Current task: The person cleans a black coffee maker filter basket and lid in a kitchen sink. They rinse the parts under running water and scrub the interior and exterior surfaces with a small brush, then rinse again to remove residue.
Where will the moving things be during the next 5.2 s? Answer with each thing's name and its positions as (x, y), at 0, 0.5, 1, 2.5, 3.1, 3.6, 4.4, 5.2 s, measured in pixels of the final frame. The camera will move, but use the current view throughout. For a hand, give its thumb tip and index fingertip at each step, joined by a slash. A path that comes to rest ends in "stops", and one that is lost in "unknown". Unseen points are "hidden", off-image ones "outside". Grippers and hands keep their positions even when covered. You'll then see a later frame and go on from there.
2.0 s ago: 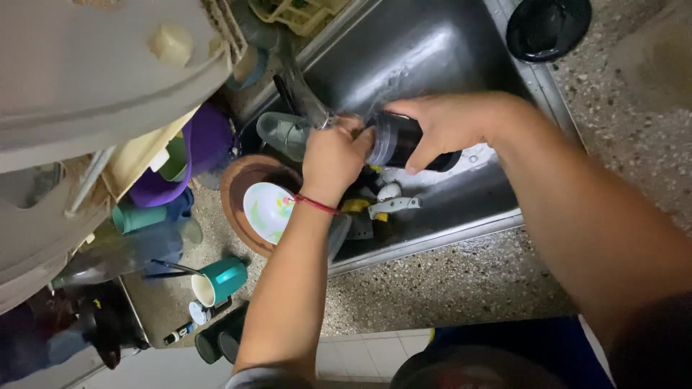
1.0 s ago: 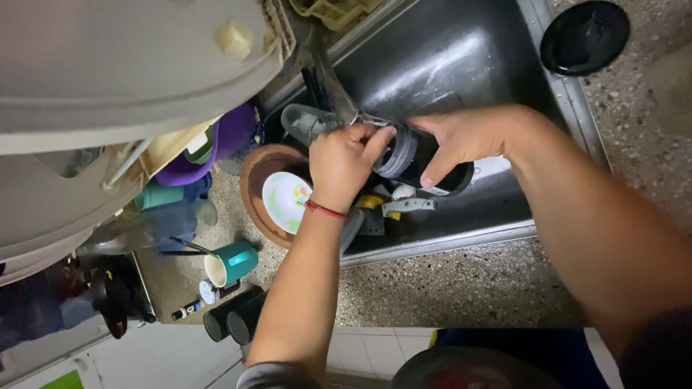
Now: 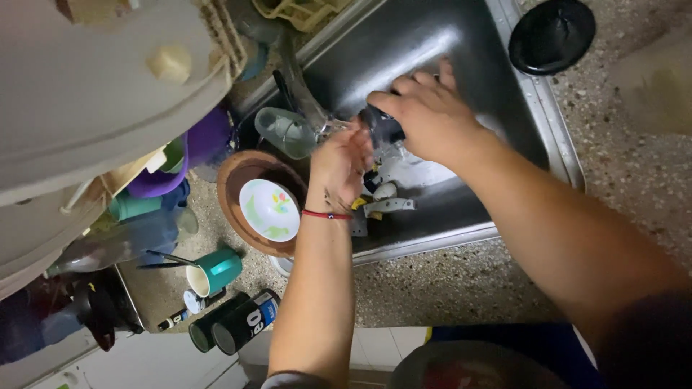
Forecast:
black cylindrical plastic container with blue label: (387, 123) (394, 114) (377, 132) (402, 174) (384, 124) (398, 128) (409, 120) (400, 126)
left hand: (352, 128)/(358, 122) (371, 138)/(379, 134) (363, 164)/(323, 133) (384, 164)/(404, 167) (410, 143)/(360, 108) (388, 156)/(382, 118) (389, 148)/(394, 146) (390, 137)/(378, 129)
right hand: (421, 129)/(373, 101) (414, 126)/(381, 96) (388, 157)/(361, 108) (417, 96)/(411, 106) (413, 138)/(374, 96) (405, 152)/(373, 112) (409, 59)/(411, 58) (400, 83)/(413, 88)

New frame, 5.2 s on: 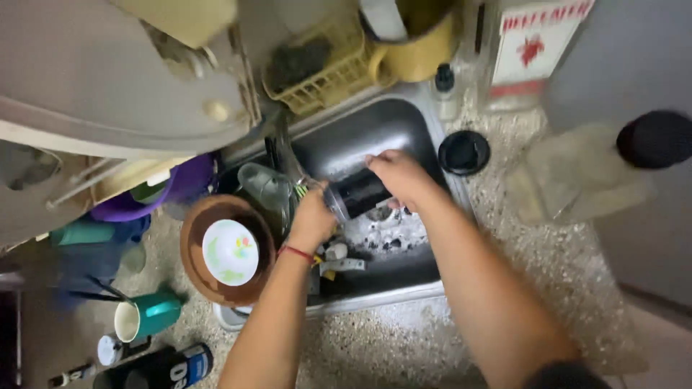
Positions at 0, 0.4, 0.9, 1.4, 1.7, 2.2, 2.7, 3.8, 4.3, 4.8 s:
black cylindrical plastic container with blue label: (360, 192) (360, 196) (352, 187) (362, 209) (358, 213) (364, 242) (359, 243) (329, 243) (347, 255) (357, 256)
left hand: (351, 200)/(342, 193) (321, 194)/(318, 200) (324, 187)/(325, 189) (336, 204)/(341, 200) (333, 199)/(327, 203) (326, 232)/(343, 217) (332, 232)/(345, 216) (369, 255)/(349, 206) (368, 270)/(346, 229) (365, 276)/(362, 232)
right hand: (363, 159)/(373, 166) (365, 159)/(369, 172) (372, 163)/(361, 165) (370, 201)/(379, 193) (368, 192)/(374, 199) (392, 217)/(391, 241) (379, 230)/(375, 232) (276, 277)/(285, 257) (343, 328)/(341, 299) (385, 303)/(391, 307)

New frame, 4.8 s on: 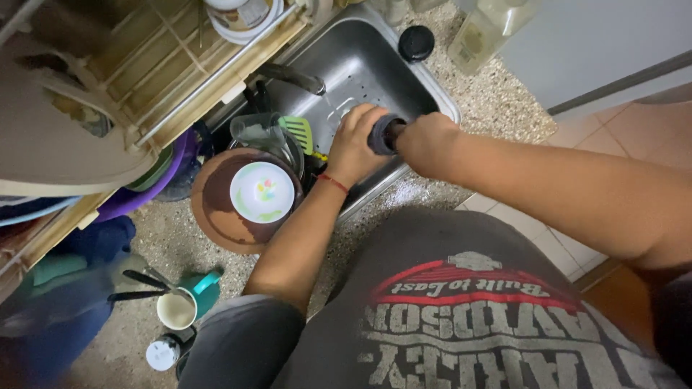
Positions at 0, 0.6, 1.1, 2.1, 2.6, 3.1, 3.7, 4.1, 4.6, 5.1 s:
black cylindrical plastic container with blue label: (384, 134) (390, 133) (386, 138) (380, 119) (330, 112) (332, 109) (339, 111) (335, 122) stops
left hand: (392, 150)/(386, 109) (398, 146)/(392, 109) (394, 160)/(387, 116) (399, 142)/(376, 96) (355, 112)/(322, 99) (356, 113)/(323, 98) (333, 123)/(323, 102) (320, 120)/(317, 121) (329, 109)/(322, 121) (320, 117)/(320, 120)
right hand: (419, 151)/(421, 157) (432, 150)/(425, 157) (446, 140)/(416, 139) (409, 142)/(410, 148) (336, 104)/(328, 107) (332, 100)/(327, 99) (344, 130)/(338, 89) (345, 143)/(334, 104) (347, 135)/(338, 100) (341, 143)/(339, 107)

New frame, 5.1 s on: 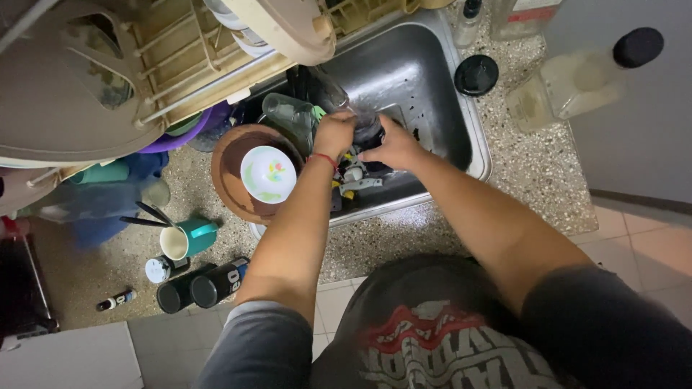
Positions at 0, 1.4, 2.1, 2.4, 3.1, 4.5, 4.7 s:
black cylindrical plastic container with blue label: (368, 130) (377, 134) (385, 138) (384, 137) (393, 161) (373, 119) (370, 127)
left hand: (355, 117)/(356, 118) (383, 139)/(374, 117) (390, 151)/(386, 117) (380, 132)/(377, 114) (386, 146)/(384, 147) (361, 116)/(361, 105) (369, 110)/(371, 113)
right hand: (355, 157)/(372, 117) (387, 152)/(387, 116) (393, 154)/(398, 120) (385, 158)/(394, 120) (383, 140)/(398, 153) (360, 140)/(373, 104) (362, 149)/(369, 108)

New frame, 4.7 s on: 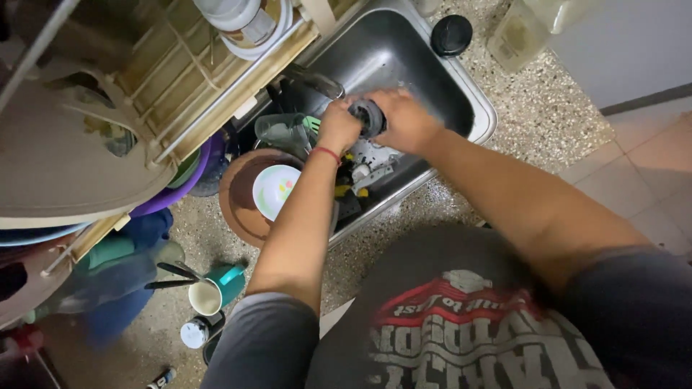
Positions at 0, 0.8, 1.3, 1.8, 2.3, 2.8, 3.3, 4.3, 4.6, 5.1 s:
black cylindrical plastic container with blue label: (369, 118) (391, 120) (405, 152) (391, 182) (386, 186) (388, 178) (389, 179) (404, 182) stops
yellow and red toothbrush: (348, 158) (348, 158) (348, 158) (348, 158) (343, 116) (390, 100) (386, 99) (427, 181) (424, 195) (421, 176)
left hand: (361, 104)/(363, 107) (383, 120)/(370, 120) (399, 144)/(389, 135) (416, 188)/(375, 167) (409, 189)/(363, 176) (407, 186)/(366, 168) (406, 189)/(371, 169) (413, 183)/(392, 166) stops
right hand: (370, 139)/(365, 98) (387, 151)/(393, 100) (401, 178)/(404, 135) (401, 134)/(385, 140) (366, 134)/(358, 116) (403, 95)/(394, 94) (402, 94)/(390, 94) (454, 186)/(439, 183) (439, 200)/(439, 196) (444, 184)/(441, 184)

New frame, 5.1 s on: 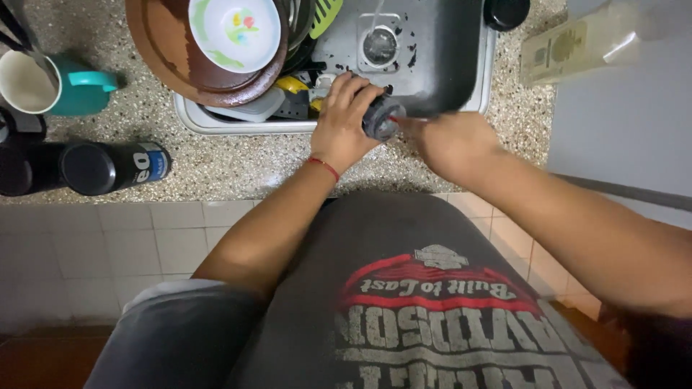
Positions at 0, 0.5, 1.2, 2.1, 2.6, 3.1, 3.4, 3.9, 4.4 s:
yellow and red toothbrush: (401, 121) (393, 120) hidden hidden (385, 128) (405, 137) (400, 132) (408, 131) (396, 144)
left hand: (386, 128)/(382, 91) (384, 123)/(382, 86) (385, 126)/(379, 84) (378, 127)/(378, 87) (372, 133)/(374, 87) stops
right hand: (421, 140)/(415, 140) (405, 137)/(410, 145) (405, 130)/(409, 140) (380, 142)/(377, 139) (386, 137)/(381, 136) (418, 152)/(401, 136) (401, 142)/(408, 147) (416, 142)/(421, 155) (399, 147)/(384, 144)

